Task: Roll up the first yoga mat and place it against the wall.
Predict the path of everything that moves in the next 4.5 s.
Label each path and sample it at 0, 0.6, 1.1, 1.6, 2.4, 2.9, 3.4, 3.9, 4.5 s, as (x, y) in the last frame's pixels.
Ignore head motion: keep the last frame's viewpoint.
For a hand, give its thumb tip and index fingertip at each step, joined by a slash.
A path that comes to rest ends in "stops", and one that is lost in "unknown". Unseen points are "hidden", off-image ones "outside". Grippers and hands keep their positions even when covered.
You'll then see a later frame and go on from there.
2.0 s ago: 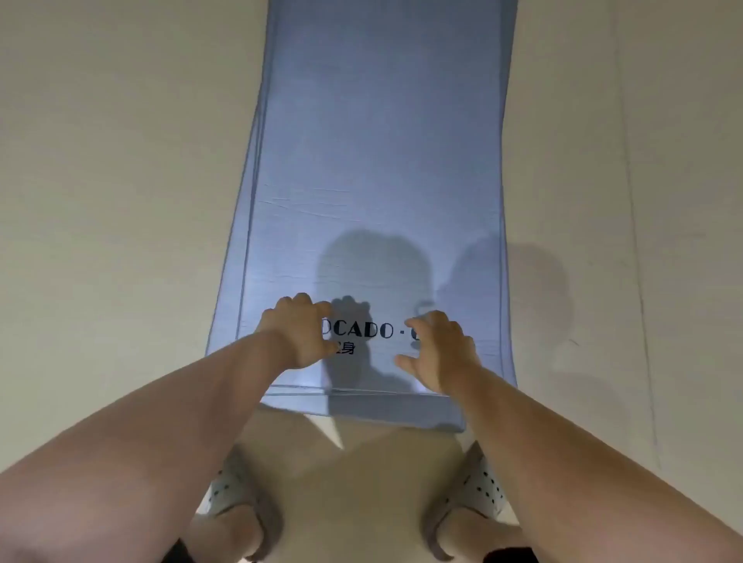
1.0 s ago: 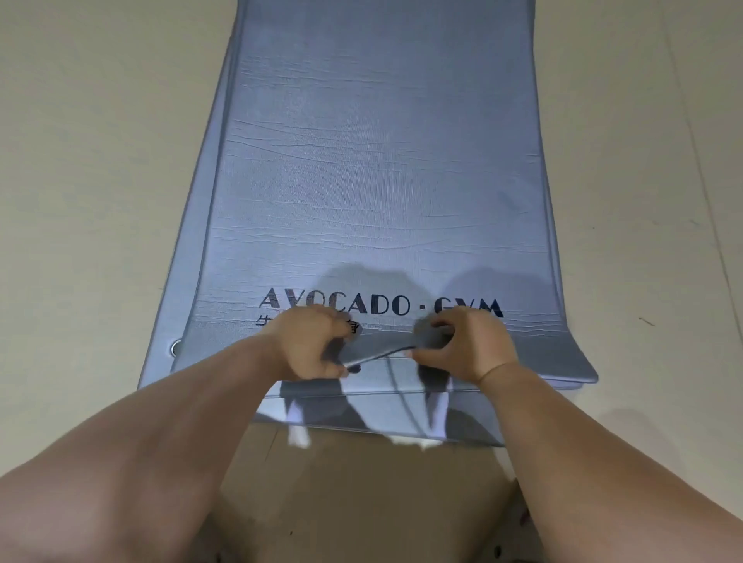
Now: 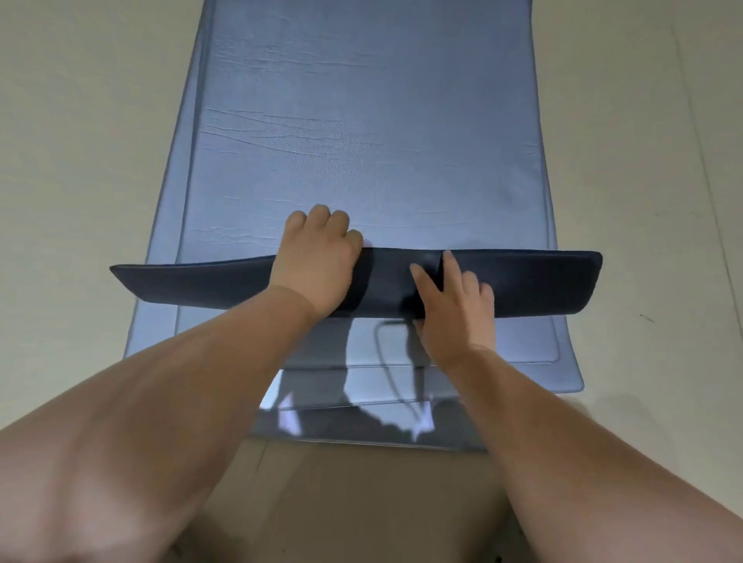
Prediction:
blue-grey yoga mat with black underside: (367, 157) (367, 156) (367, 150) (364, 173) (364, 158) stops
left hand: (325, 254)/(332, 253) (326, 300)/(346, 262) (328, 333)/(341, 312) (323, 323)/(337, 290) (336, 286)/(323, 254) (354, 302)/(337, 236) (351, 285)/(337, 218) (343, 351)/(330, 270) (381, 285)/(349, 177)
right hand: (426, 308)/(419, 260) (436, 308)/(414, 261) (430, 335)/(416, 309) (421, 337)/(417, 318) (400, 304)/(408, 251) (392, 314)/(403, 248) (414, 274)/(395, 223) (418, 294)/(391, 275) (388, 306)/(412, 238)

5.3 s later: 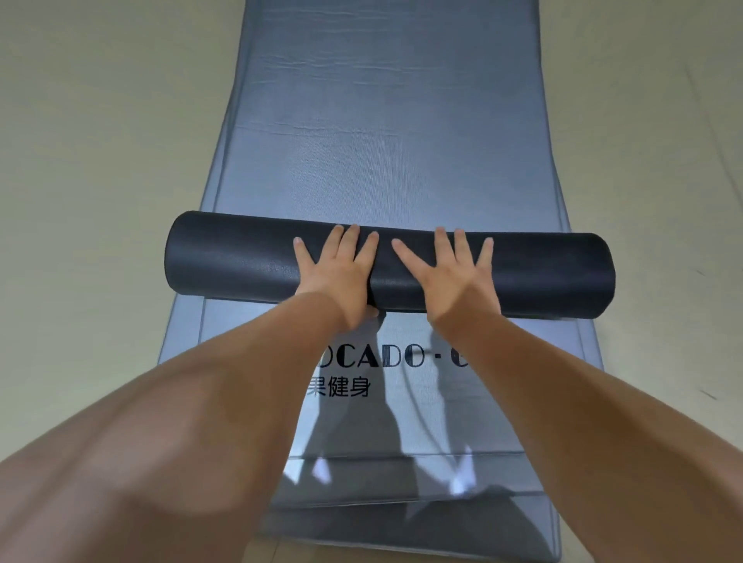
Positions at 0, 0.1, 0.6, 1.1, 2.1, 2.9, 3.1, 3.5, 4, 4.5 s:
blue-grey yoga mat with black underside: (388, 186) (389, 186) (389, 229) (391, 259) (399, 211) (396, 239) (393, 278) (391, 276) (390, 240) (393, 204)
left hand: (378, 303)/(371, 225) (379, 302)/(372, 226) (391, 409)/(374, 327) (428, 418)/(387, 320) (371, 332)/(380, 233) (351, 339)/(377, 284) (346, 385)/(372, 320) (364, 407)/(353, 308) (384, 335)/(372, 209) (354, 292)/(364, 185)
right hand: (433, 290)/(401, 231) (437, 291)/(398, 229) (440, 348)/(388, 290) (442, 389)/(414, 298) (417, 328)/(443, 228) (448, 331)/(403, 266) (442, 376)/(398, 305) (431, 384)/(402, 289) (419, 377)/(447, 274) (428, 295)/(427, 197)

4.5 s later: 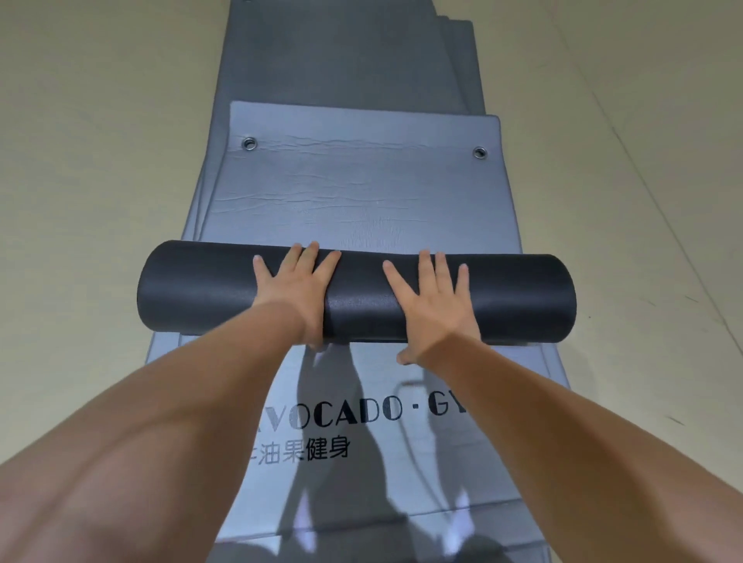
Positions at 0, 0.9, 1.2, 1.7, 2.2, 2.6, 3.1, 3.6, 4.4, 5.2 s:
blue-grey yoga mat with black underside: (360, 261) (354, 370) (357, 379) (351, 359) (353, 321) (356, 292) (357, 303) (353, 399) (358, 364) (354, 303)
left hand: (327, 348)/(331, 245) (287, 469)/(316, 373) (335, 477)/(342, 334) (369, 443)/(331, 314) (373, 337)/(332, 271) (335, 369)/(334, 260) (324, 348)/(338, 267) (315, 470)/(334, 365) (376, 413)/(353, 279) (355, 357)/(343, 240)
right hand: (400, 345)/(391, 254) (414, 440)/(370, 364) (415, 445)/(368, 370) (404, 399)/(384, 301) (379, 408)/(393, 291) (388, 375)/(386, 269) (407, 347)/(377, 270) (419, 454)/(372, 360) (412, 399)/(396, 315) (390, 367)/(371, 253)

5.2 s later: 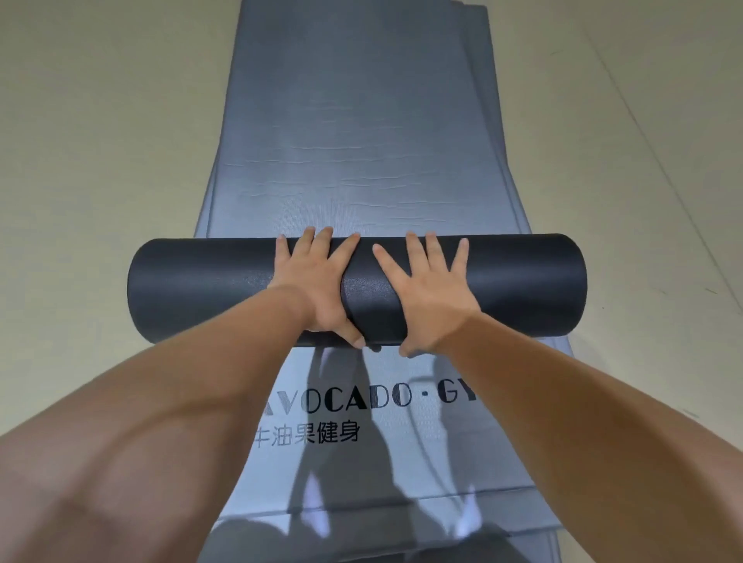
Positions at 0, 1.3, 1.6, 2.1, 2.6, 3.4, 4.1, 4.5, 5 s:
blue-grey yoga mat with black underside: (365, 290) (355, 387) (354, 373) (348, 398) (350, 344) hidden hidden hidden hidden
left hand: (365, 343)/(354, 227) (321, 415)/(333, 328) (308, 381)/(311, 409) (335, 361)/(294, 357) (343, 321)/(314, 293) unknown
right hand: (400, 354)/(382, 240) (344, 457)/(368, 322) (359, 434)/(378, 307) (322, 431)/(365, 348) (329, 375)/(374, 288) unknown

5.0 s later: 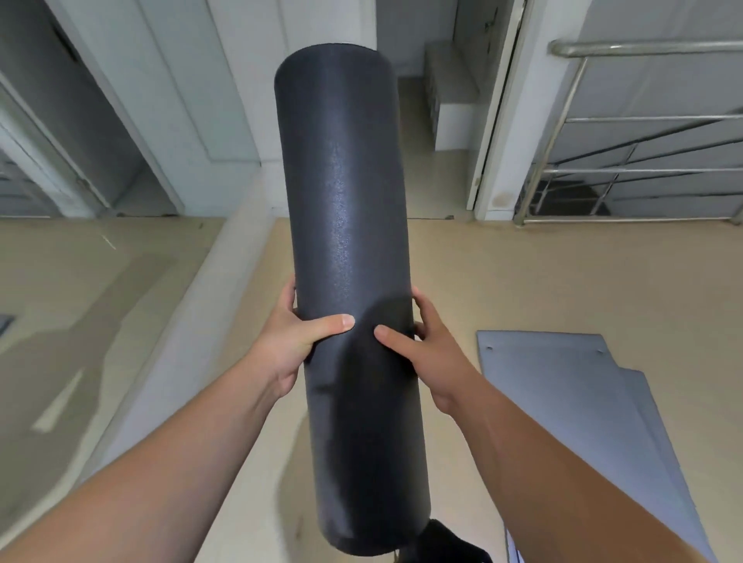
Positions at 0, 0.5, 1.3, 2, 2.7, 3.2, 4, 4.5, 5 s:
blue-grey yoga mat with black underside: (355, 304) (297, 170) (281, 116) (292, 213) (294, 252) (290, 250) (273, 236) (277, 231) (275, 197)
left hand: (355, 325)/(323, 273) (296, 175)/(280, 154) (281, 115)/(272, 109) (290, 210)/(286, 208) (289, 247)/(291, 249) (293, 243)/(284, 236) (272, 238)/(271, 232) (282, 227)/(278, 222) (302, 160)/(298, 158)
right hand: (375, 332)/(398, 284) (307, 178)/(328, 163) (291, 121)/(302, 120) (294, 211)/(306, 209) (296, 250)/(307, 245) (287, 251)/(300, 247) (272, 240)/(284, 234) (295, 228)/(308, 222) (322, 160)/(326, 164)

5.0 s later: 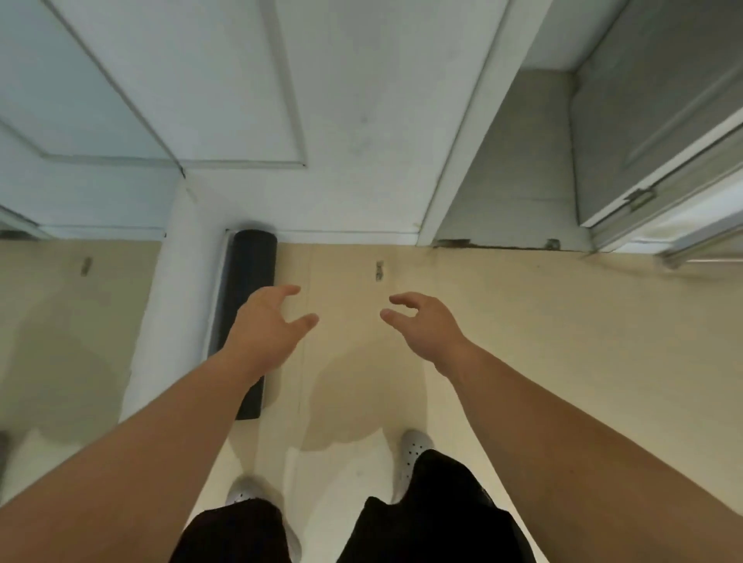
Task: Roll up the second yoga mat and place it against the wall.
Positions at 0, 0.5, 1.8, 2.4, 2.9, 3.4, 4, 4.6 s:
left hand: (316, 314)/(298, 285) (438, 412)/(401, 322) unknown
right hand: (384, 311)/(390, 301) (723, 545)/(699, 475) unknown

